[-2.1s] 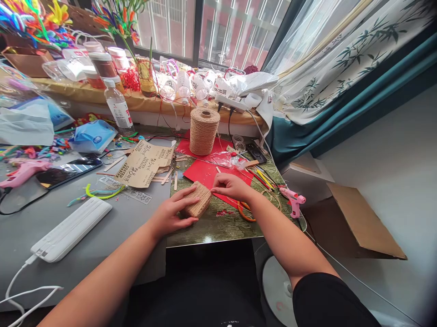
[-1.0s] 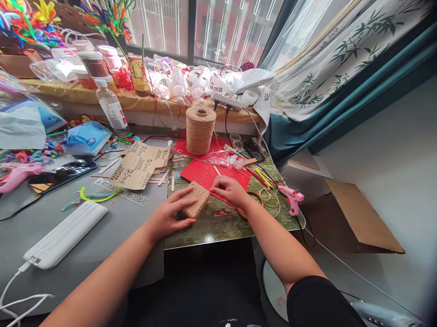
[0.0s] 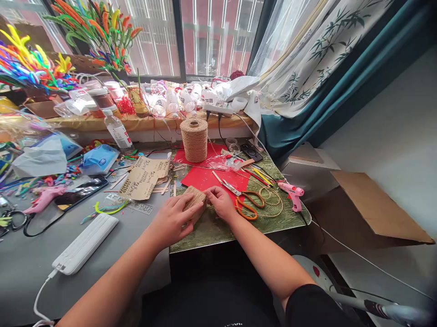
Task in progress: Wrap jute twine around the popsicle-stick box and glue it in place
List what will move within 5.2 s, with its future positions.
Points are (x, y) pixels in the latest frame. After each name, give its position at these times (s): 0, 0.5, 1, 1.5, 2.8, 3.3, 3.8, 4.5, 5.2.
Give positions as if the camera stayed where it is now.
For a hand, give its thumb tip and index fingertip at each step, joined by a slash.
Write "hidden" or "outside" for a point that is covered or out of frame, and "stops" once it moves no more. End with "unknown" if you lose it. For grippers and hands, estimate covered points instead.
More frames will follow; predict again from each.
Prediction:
loose jute twine strand: (271, 202) (273, 202) (272, 201) (273, 202) (274, 199) (271, 200) (270, 199) (260, 205) (259, 205)
left hand: (190, 219)/(205, 204) (189, 223)/(197, 210) (189, 223)/(192, 198) (193, 194)/(185, 200) (202, 214)/(200, 198) (198, 217)/(197, 205) (196, 222)/(195, 208) (195, 233)/(187, 196) (159, 196)/(161, 198)
right hand: (206, 192)/(206, 195) (208, 192)/(208, 196) (207, 192)/(208, 196) (207, 193)/(207, 197) (209, 210)/(207, 208) (204, 214)/(203, 213) (206, 210)/(203, 210) (203, 211)/(202, 210) (202, 211)/(202, 211)

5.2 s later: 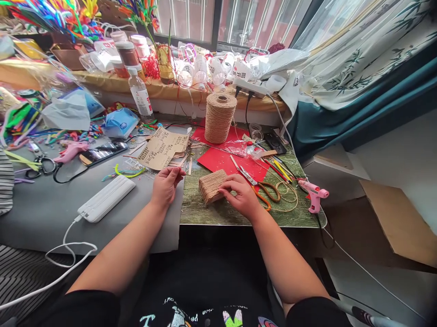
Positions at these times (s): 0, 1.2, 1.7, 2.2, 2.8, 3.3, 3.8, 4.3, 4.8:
twine-wrapped popsicle-stick box: (212, 187) (212, 186) (212, 186) (209, 193) (209, 197) (209, 198) (208, 198) (209, 199) (212, 200)
loose jute twine strand: (286, 196) (285, 194) (296, 197) (303, 196) (304, 194) (303, 197) stops
left hand: (178, 167)/(179, 170) (187, 175)/(186, 185) (211, 201)/(210, 171) (216, 207)/(213, 177) (218, 195)/(212, 178) (218, 194)/(212, 178) (215, 195)/(212, 176) (210, 214)/(212, 177) (210, 206)/(213, 178)
right hand: (221, 190)/(220, 191) (216, 186)/(215, 188) (222, 183)/(221, 183) (231, 186)/(230, 188) (235, 191)/(233, 192) (230, 191)/(228, 193) stops

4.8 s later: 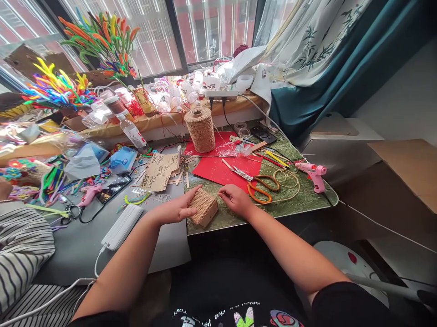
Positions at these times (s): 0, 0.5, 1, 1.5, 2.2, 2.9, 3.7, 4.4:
orange-handled scissors: (254, 182) (254, 182) (254, 182) (251, 182) (262, 173) (240, 236) (232, 226) (251, 197)
left hand: (200, 212)/(202, 187) (197, 234)/(201, 184) (207, 193)/(212, 190) (211, 199)/(212, 196) (211, 202)/(211, 197) (211, 201)/(210, 196) (210, 201)/(205, 188) (210, 201)/(206, 187)
right hand: (219, 195)/(219, 197) (219, 195)/(219, 197) (225, 188)/(223, 188) (258, 187)/(257, 180) (257, 183)/(262, 176) (231, 239)/(236, 241) (219, 229)/(234, 227) (242, 203)/(253, 200)

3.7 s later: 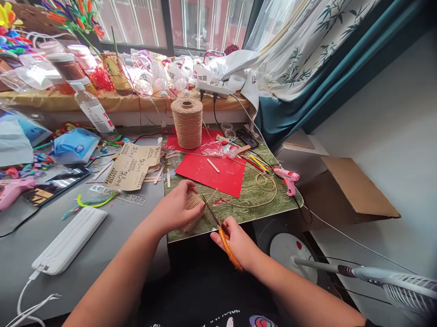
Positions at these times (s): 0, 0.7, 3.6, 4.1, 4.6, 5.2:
twine-wrapped popsicle-stick box: (193, 210) (194, 211) (203, 210) (206, 208) (203, 209) (200, 210)
orange-handled scissors: (221, 231) (238, 200) (245, 181) stops
pink hot glue gun: (288, 178) (288, 178) hidden (314, 173) (239, 206) (234, 209)
left hand: (202, 205)/(196, 190) (202, 206)/(196, 189) (210, 201)/(214, 201) (207, 197)/(212, 196) (203, 199)/(207, 198) (204, 199)/(207, 199)
right hand: (210, 236)/(224, 233) (232, 206)/(242, 204) unknown

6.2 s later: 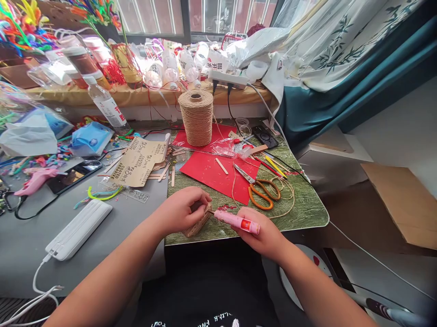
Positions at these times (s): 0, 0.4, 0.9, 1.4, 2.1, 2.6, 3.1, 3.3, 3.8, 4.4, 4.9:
pink hot glue gun: (238, 222) (238, 221) (239, 220) (240, 218) (251, 207) (253, 186) (256, 184) (261, 181) (313, 182) (311, 185) (311, 185)
left hand: (201, 207)/(205, 209) (202, 208)/(205, 209) (202, 207)/(206, 208) (202, 208)/(206, 208) (202, 207)/(208, 202) (201, 204)/(209, 202) (201, 201)/(206, 201) (201, 203)/(206, 202) (203, 202)/(207, 200) (201, 198)/(205, 191) (204, 207)/(208, 194)
right hand: (235, 227)/(239, 229) (235, 228)/(238, 229) (235, 225)/(240, 228) (236, 223)/(239, 226) (244, 212)/(240, 208) (252, 192)/(253, 189) (259, 191)/(264, 180) (264, 189)/(271, 180) (312, 186)/(323, 184) (232, 206)/(220, 199) (215, 213)/(205, 207)

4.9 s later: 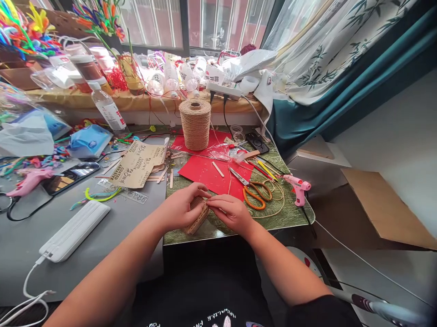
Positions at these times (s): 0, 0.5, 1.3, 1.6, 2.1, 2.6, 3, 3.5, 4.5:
twine-wrapped popsicle-stick box: (196, 216) (198, 213) (199, 211) (199, 211) (200, 210) (195, 217) (200, 218) (199, 215) (198, 241)
left hand: (203, 205)/(207, 193) (205, 209)/(211, 198) (205, 215)/(212, 197) (205, 216)/(211, 195) (207, 216)/(210, 198) (201, 201)/(210, 197) (204, 198)/(211, 195) (198, 192)/(203, 190) (188, 242)/(189, 214)
right hand: (213, 210)/(205, 205) (213, 206)/(207, 203) (208, 206)/(210, 202) (212, 196)/(209, 201) (215, 199)/(211, 197) (214, 215)/(206, 204) (216, 214)/(211, 199) (214, 217)/(212, 199) (210, 227)/(208, 205)

